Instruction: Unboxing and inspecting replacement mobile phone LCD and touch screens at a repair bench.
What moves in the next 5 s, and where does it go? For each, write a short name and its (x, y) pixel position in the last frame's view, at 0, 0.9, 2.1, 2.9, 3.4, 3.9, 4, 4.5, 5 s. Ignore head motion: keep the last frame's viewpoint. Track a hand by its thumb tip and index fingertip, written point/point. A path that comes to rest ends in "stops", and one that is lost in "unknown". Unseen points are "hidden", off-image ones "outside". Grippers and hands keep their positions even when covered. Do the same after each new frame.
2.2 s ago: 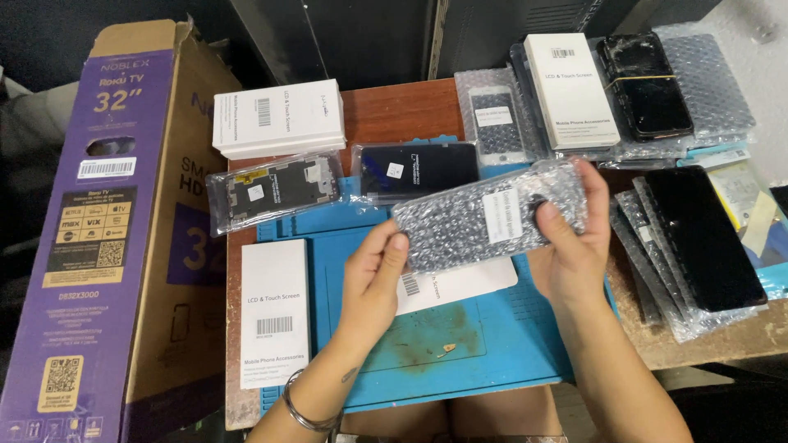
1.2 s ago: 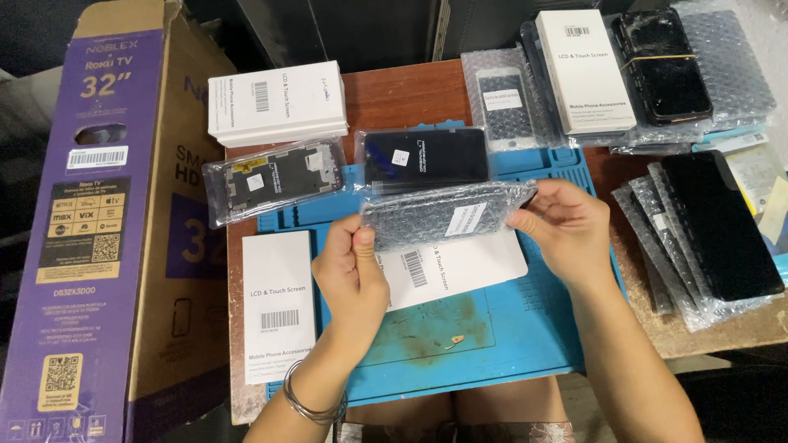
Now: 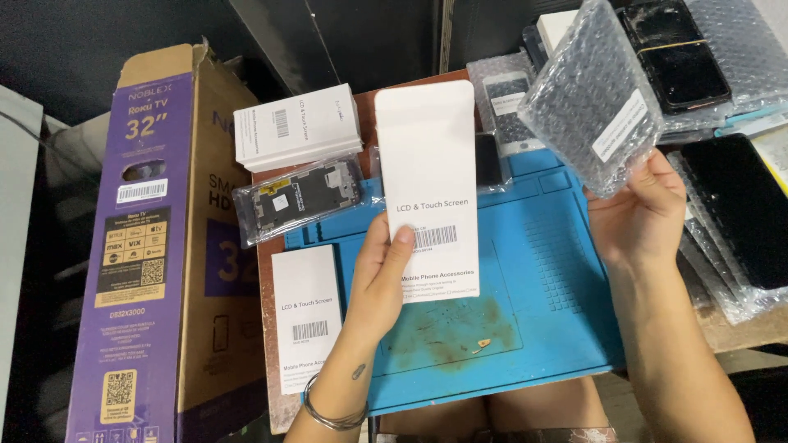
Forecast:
black phone screen assembly: (595, 101) (587, 108) (597, 102) (470, 218) (471, 225) (552, 167) (560, 150) (525, 171) (491, 222)
bubble wrap sleeve with white label: (593, 101) (580, 107) (592, 102) (467, 217) (458, 227) (383, 203) (380, 204) (434, 243) (444, 221)
white LCD & Touch Screen box: (430, 197) (414, 190) (494, 271) (458, 281) stops
left hand: (406, 232)/(417, 213) (393, 239)/(403, 207) (449, 266)/(452, 244) (389, 232)/(398, 238) (398, 232)/(401, 221) (317, 225)/(318, 211) (314, 225)/(286, 206) (395, 229)/(387, 208) (426, 250)/(427, 229)
right hand: (633, 162)/(624, 143) (633, 159)/(624, 143) (637, 156)/(633, 145) (546, 211)/(554, 177) (525, 228)/(529, 195) (608, 179)/(616, 150) (629, 172)/(638, 147) (588, 202)/(594, 174) (588, 213)/(576, 167)

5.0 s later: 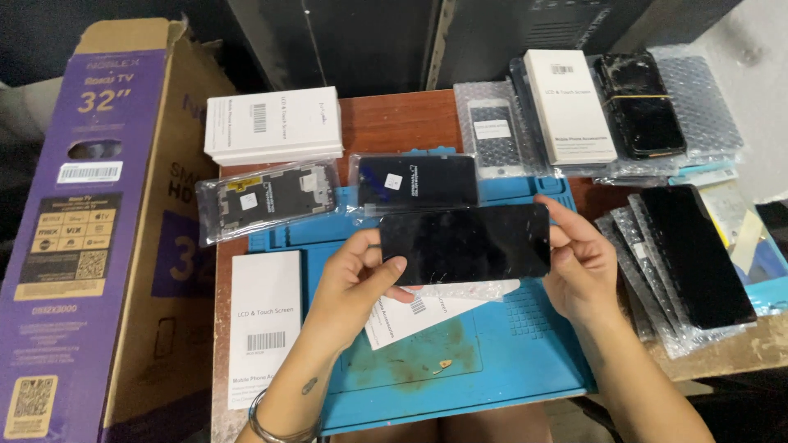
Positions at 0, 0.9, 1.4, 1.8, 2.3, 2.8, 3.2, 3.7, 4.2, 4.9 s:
black phone screen assembly: (464, 245) (493, 254) (486, 255) (477, 254) (467, 252) (470, 257) (472, 254) (446, 241) (440, 243) (463, 253)
left hand: (397, 267)/(400, 245) (436, 278)/(430, 284) (477, 317)/(439, 247) (465, 316)/(459, 248) (438, 296)/(463, 272) (472, 328)/(474, 282) (471, 323)/(475, 270) (453, 307)/(456, 272) (452, 312)/(451, 278) (448, 307)/(453, 260)
right hand: (556, 247)/(548, 201) (552, 252)/(557, 202) (539, 261)/(549, 212) (566, 286)/(569, 221) (476, 324)/(499, 280) (480, 335)/(518, 264) (483, 375)/(539, 269) (458, 366)/(468, 335) (471, 354)/(478, 329) (443, 365)/(452, 304)

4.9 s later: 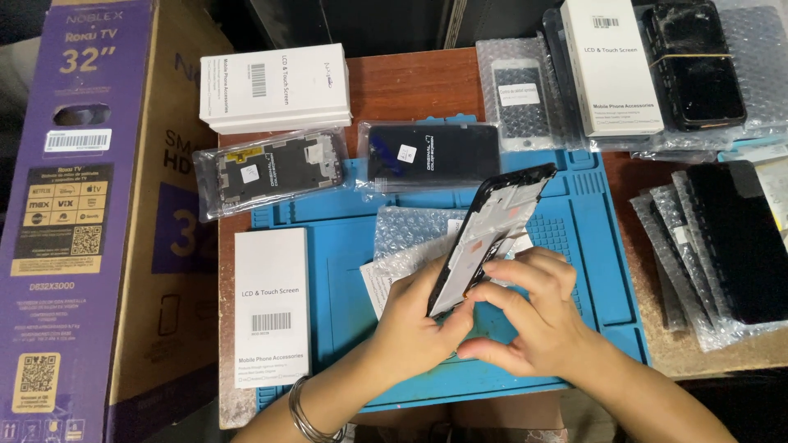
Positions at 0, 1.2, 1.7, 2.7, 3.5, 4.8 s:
black phone screen assembly: (488, 239) (461, 227) (450, 230) (481, 244) (502, 264) (470, 308)
left hand: (469, 298)/(476, 247) (468, 289)/(463, 237) (450, 294)/(455, 258) (468, 319)/(482, 266) (478, 323)/(494, 289) (473, 310)/(470, 288)
right hand: (462, 361)/(473, 294) (452, 311)/(473, 289) (441, 333)/(463, 294) (470, 337)/(496, 244) (535, 330)/(550, 275) (503, 295)/(504, 267)

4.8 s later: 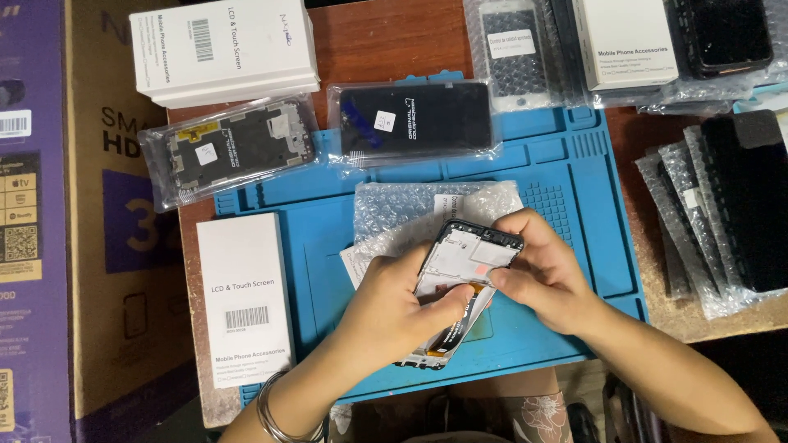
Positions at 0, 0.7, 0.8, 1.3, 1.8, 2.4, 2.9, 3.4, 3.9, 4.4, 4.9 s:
black phone screen assembly: (458, 292) (457, 289) (458, 290) (459, 290) (459, 291) (457, 290) (450, 277) (513, 401) (444, 267) (486, 243) (484, 244)
left hand: (461, 294)/(458, 269) (460, 291)/(456, 266) (459, 290)/(453, 268) (461, 292)/(456, 270) (462, 294)/(457, 274) (460, 292)/(457, 267) (456, 279)/(452, 244) (501, 442)/(542, 438) (450, 274)/(436, 261) (433, 244)/(446, 216) (441, 246)/(446, 221)
right hand: (495, 275)/(495, 244) (490, 275)/(494, 246) (490, 275)/(494, 247) (492, 273)/(494, 245) (488, 277)/(494, 249) (495, 277)/(493, 238) (554, 282)/(548, 207) (567, 183)/(559, 173) (455, 336)/(460, 258) (492, 258)/(496, 233) (488, 261)/(494, 226)

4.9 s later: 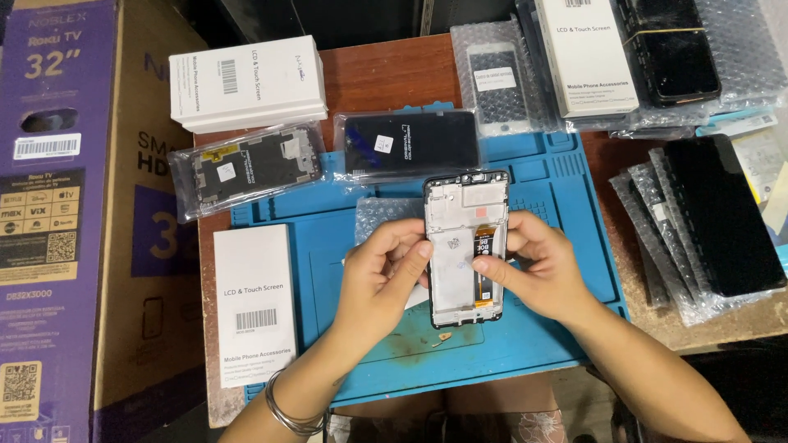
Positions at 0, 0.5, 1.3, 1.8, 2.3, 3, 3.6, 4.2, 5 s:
black phone screen assembly: (467, 249) (452, 241) (452, 268) (515, 249) (570, 195) (606, 199) (580, 214) (537, 218) (438, 310)
bubble wrap sleeve with white label: (392, 213) (392, 213) (392, 213) (404, 237) (433, 258) (443, 250) (444, 250) (436, 257) (443, 310)
left hand: (428, 248)/(432, 227) (418, 238)/(420, 219) (447, 267)/(437, 246) (472, 341)/(458, 217) (446, 303)/(427, 211) (461, 309)/(425, 223) (455, 302)/(425, 211) (454, 303)/(424, 225) (443, 302)/(481, 324)
right hand: (472, 266)/(477, 234) (467, 289)/(484, 196) (462, 340)/(457, 219) (542, 310)/(474, 216) (578, 252)/(524, 168) (570, 262)/(578, 140) (529, 286)/(545, 176) (544, 269)/(614, 138) (511, 314)/(501, 240)

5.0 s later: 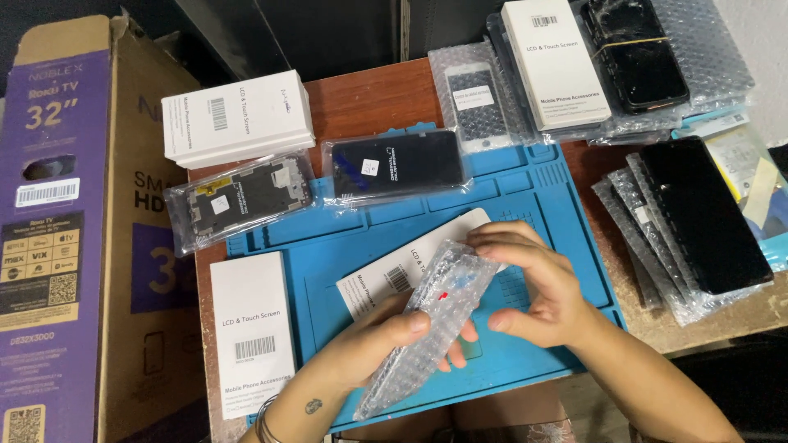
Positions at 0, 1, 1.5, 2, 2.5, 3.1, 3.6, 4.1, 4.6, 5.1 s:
black phone screen assembly: (425, 326) (484, 233) (590, 195) (579, 207) (603, 249) (556, 227) (531, 237) hidden hidden hidden
bubble wrap sleeve with white label: (425, 326) (481, 232) (591, 195) (580, 208) (604, 250) (559, 227) (534, 237) hidden hidden hidden
white LCD & Touch Screen box: (406, 271) (406, 271) (418, 239) (414, 241) (397, 252) (399, 240) (411, 251) (436, 267) (495, 284) (486, 306)
left hand: (426, 318)/(469, 337) (477, 320)/(395, 225) (413, 287)/(372, 217) (408, 277)/(383, 209) (384, 259)/(383, 225) (392, 256)/(382, 216) (404, 264)/(400, 225) (418, 278)/(439, 235) (444, 296)/(463, 252) (431, 304)/(452, 299)
right hand: (494, 325)/(481, 253) (528, 237)/(524, 220) (653, 198)/(674, 141) (630, 213)/(643, 142) (656, 264)/(686, 201) (577, 242)/(598, 190) (541, 258)/(538, 242) (516, 288)/(510, 252) (504, 282)/(543, 207) (553, 295)/(559, 277)

